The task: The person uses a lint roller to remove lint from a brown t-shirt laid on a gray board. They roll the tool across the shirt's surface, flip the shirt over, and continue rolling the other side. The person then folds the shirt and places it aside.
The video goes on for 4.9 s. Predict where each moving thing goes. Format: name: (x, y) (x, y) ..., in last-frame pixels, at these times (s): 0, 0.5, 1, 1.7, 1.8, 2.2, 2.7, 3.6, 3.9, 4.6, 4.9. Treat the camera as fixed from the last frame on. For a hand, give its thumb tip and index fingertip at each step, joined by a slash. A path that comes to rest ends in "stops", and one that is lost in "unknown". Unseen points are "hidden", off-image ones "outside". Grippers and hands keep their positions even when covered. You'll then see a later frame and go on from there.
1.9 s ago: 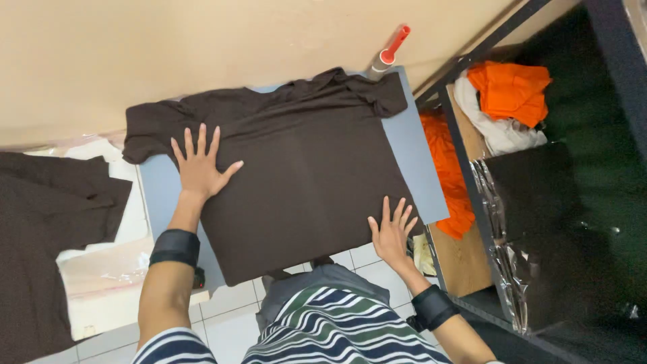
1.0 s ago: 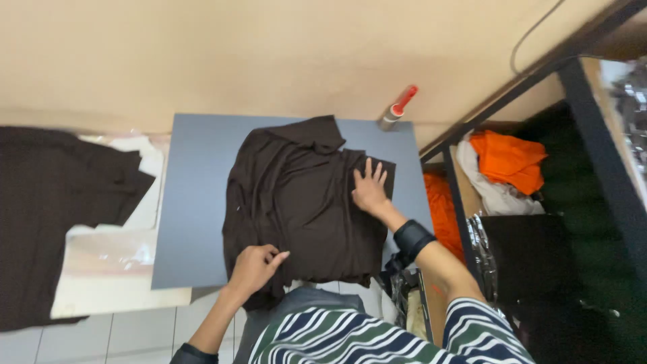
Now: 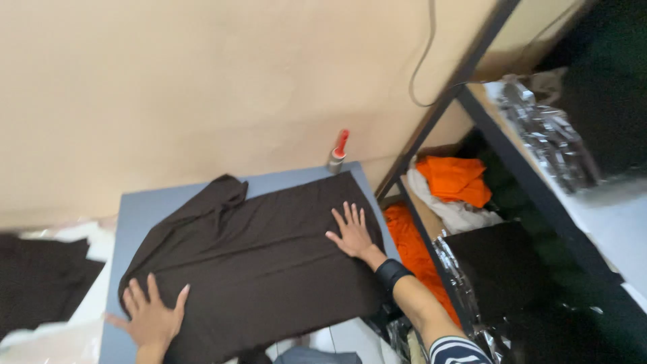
brown t-shirt: (258, 278) (255, 292) (245, 291) (251, 286) (252, 284) (260, 297) (248, 309) (248, 291) (258, 299) (238, 274) (236, 264)
left hand: (184, 289)/(147, 277) (166, 284)/(140, 273) (177, 272)/(147, 245) (104, 326)/(78, 333) (115, 342)/(82, 351) (112, 355)/(80, 359) (123, 319)/(101, 314) (106, 238)/(101, 240) (137, 249)/(136, 249) (93, 204)/(85, 192) (129, 208)/(106, 193)
right hand: (328, 233)/(336, 208) (328, 227)/(338, 207) (341, 251)/(352, 233) (367, 295)/(384, 288) (369, 297)/(383, 293) (407, 294)/(408, 295) (376, 258)/(382, 254) (371, 200)/(374, 199) (366, 199)/(370, 198) (340, 166)/(346, 161) (338, 162)/(347, 160)

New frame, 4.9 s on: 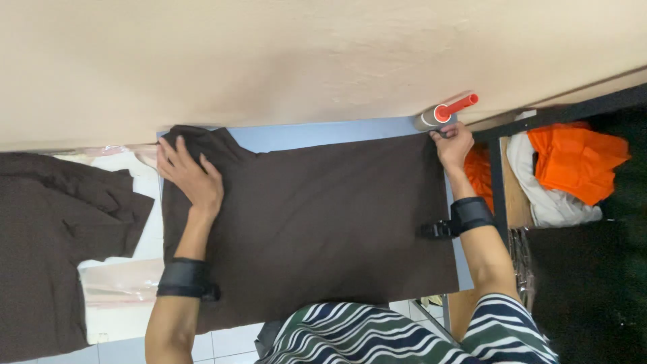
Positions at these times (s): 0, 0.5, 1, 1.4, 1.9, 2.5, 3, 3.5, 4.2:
brown t-shirt: (308, 235) (308, 235) (303, 239) (296, 240) (294, 233) (290, 237) (284, 244) (283, 239) (270, 244)
lint roller with red handle: (442, 113) (445, 115) (432, 140) (368, 195) (432, 149) (413, 154) (387, 162) (285, 161) (372, 152)
left hand: (202, 157)/(179, 138) (302, 188)/(282, 152) (298, 190)/(277, 152) (298, 188)/(278, 150) (299, 185)/(278, 146) (289, 183)/(268, 145) (278, 189)/(263, 147) (257, 194)/(245, 148) (252, 202)/(240, 150)
right hand: (432, 133)/(445, 132) (444, 118)/(479, 104) (434, 154)/(449, 144) (379, 204)/(384, 198) (429, 162)/(435, 170) (407, 166)/(413, 172) (382, 173)/(390, 178) (284, 177)/(296, 178) (366, 166)/(376, 170)

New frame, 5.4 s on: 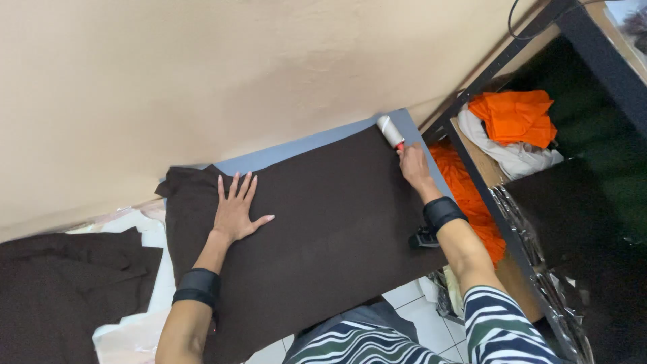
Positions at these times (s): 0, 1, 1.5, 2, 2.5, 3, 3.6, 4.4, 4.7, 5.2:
brown t-shirt: (308, 248) (309, 244) (304, 228) (309, 233) (308, 232) (309, 226) (304, 230) (295, 228) (294, 199) (292, 210)
lint roller with red handle: (396, 140) (354, 171) (391, 171) (342, 255) (424, 208) (445, 224) (443, 252) (371, 202) (357, 161) (366, 229)
left hand: (275, 219)/(254, 177) (278, 217)/(253, 186) (283, 223)/(260, 191) (283, 234)/(259, 200) (281, 233)/(260, 200) (280, 236)/(258, 205) (277, 234)/(254, 207) (279, 270)/(241, 255) (265, 225)/(228, 210) (303, 270)/(277, 241)
right hand: (400, 151)/(405, 152) (358, 183)/(367, 190) (395, 181)/(401, 186) (353, 268)/(359, 263) (424, 224)/(430, 228) (444, 240)/(448, 243) (448, 268)/(451, 266) (383, 211)/(383, 208) (367, 170)/(368, 167) (379, 241)/(379, 232)

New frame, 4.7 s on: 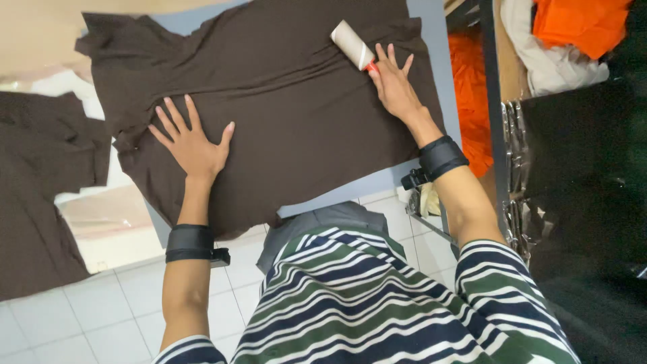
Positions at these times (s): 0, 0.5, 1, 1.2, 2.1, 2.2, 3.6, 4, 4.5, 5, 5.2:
brown t-shirt: (273, 96) (268, 111) (270, 115) (265, 114) (275, 105) (265, 103) (233, 113) (226, 114) (217, 126) (233, 130) (241, 132)
lint roller with red handle: (362, 57) (354, 149) (458, 145) (387, 162) (382, 155) (405, 141) (134, 205) (144, 232) (213, 192) (257, 184) (338, 169)
left hand: (233, 124)/(186, 96) (274, 184)/(245, 146) (283, 205)/(257, 162) (285, 201)/(254, 159) (281, 197)/(231, 163) (277, 198)/(226, 163) (122, 181)/(118, 186) (115, 179)/(110, 184) (155, 196)/(126, 172) (176, 228)/(131, 177) (179, 232)/(129, 179)
right hand: (372, 72)/(375, 69) (365, 165)/(368, 155) (453, 163)/(456, 168) (393, 180)/(396, 175) (385, 170)/(389, 169) (404, 157)/(410, 159) (155, 210)/(141, 198) (167, 237)/(151, 228) (216, 213)/(220, 202) (260, 203)/(266, 202) (335, 183)/(341, 185)

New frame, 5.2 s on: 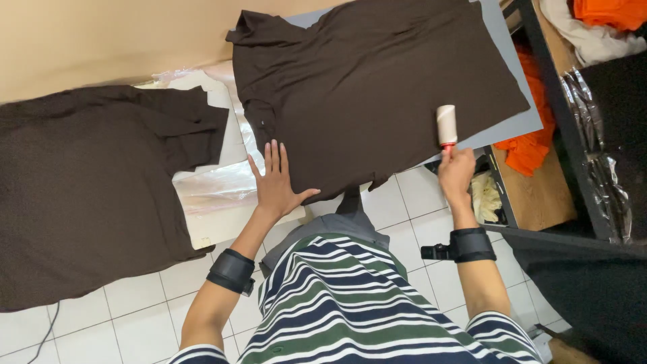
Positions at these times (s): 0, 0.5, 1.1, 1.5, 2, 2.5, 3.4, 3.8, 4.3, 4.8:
brown t-shirt: (382, 96) (369, 93) (376, 91) (378, 94) (373, 99) (376, 101) (373, 109) (376, 105) (387, 96) (391, 98)
lint roller with red handle: (447, 136) (422, 156) (344, 196) (379, 159) (400, 139) (423, 120) (492, 136) (431, 169) (478, 154) (522, 123)
left hand: (319, 192)/(280, 146) (320, 174)/(288, 141) (313, 170)/(307, 135) (321, 178)/(294, 147) (314, 175)/(280, 149) (317, 176)/(289, 141) (320, 177)/(294, 144) (364, 159)/(333, 136) (380, 152)/(347, 136) (395, 151)/(358, 132)
right hand: (444, 150)/(449, 152) (426, 171)/(428, 164) (353, 211)/(353, 202) (386, 175)/(389, 166) (403, 157)/(405, 153) (425, 137)/(429, 136) (492, 154)/(494, 156) (441, 187)/(442, 178) (491, 171)/(491, 162) (529, 140)/(533, 131)

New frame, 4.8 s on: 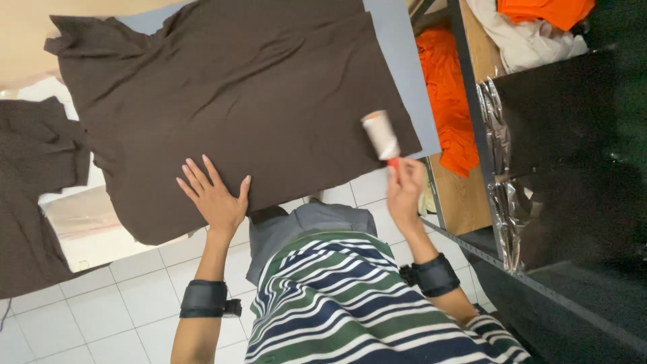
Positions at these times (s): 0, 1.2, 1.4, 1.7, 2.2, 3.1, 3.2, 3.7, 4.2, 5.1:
brown t-shirt: (243, 116) (251, 120) (251, 123) (239, 126) (223, 127) (226, 124) (227, 122) (205, 134) (202, 139) (235, 125)
lint roller with red handle: (387, 149) (377, 131) (373, 137) (380, 158) (324, 168) (213, 202) (216, 194) (202, 181) (226, 146) (121, 121)
left hand: (248, 178)/(202, 159) (232, 183)/(192, 164) (228, 188)/(187, 164) (226, 201)/(185, 174) (173, 205)/(123, 185) (102, 198)/(71, 191) (99, 198)/(69, 192) (90, 196)/(55, 183) (77, 160)/(74, 167) (95, 94)/(86, 101)
right hand: (392, 168)/(397, 159) (384, 150)/(386, 140) (380, 154)/(379, 146) (383, 176)/(384, 168) (331, 187)/(334, 176) (223, 220)/(224, 210) (226, 211)/(227, 201) (210, 200)/(214, 195) (228, 166)/(235, 163) (142, 116)/(126, 110)

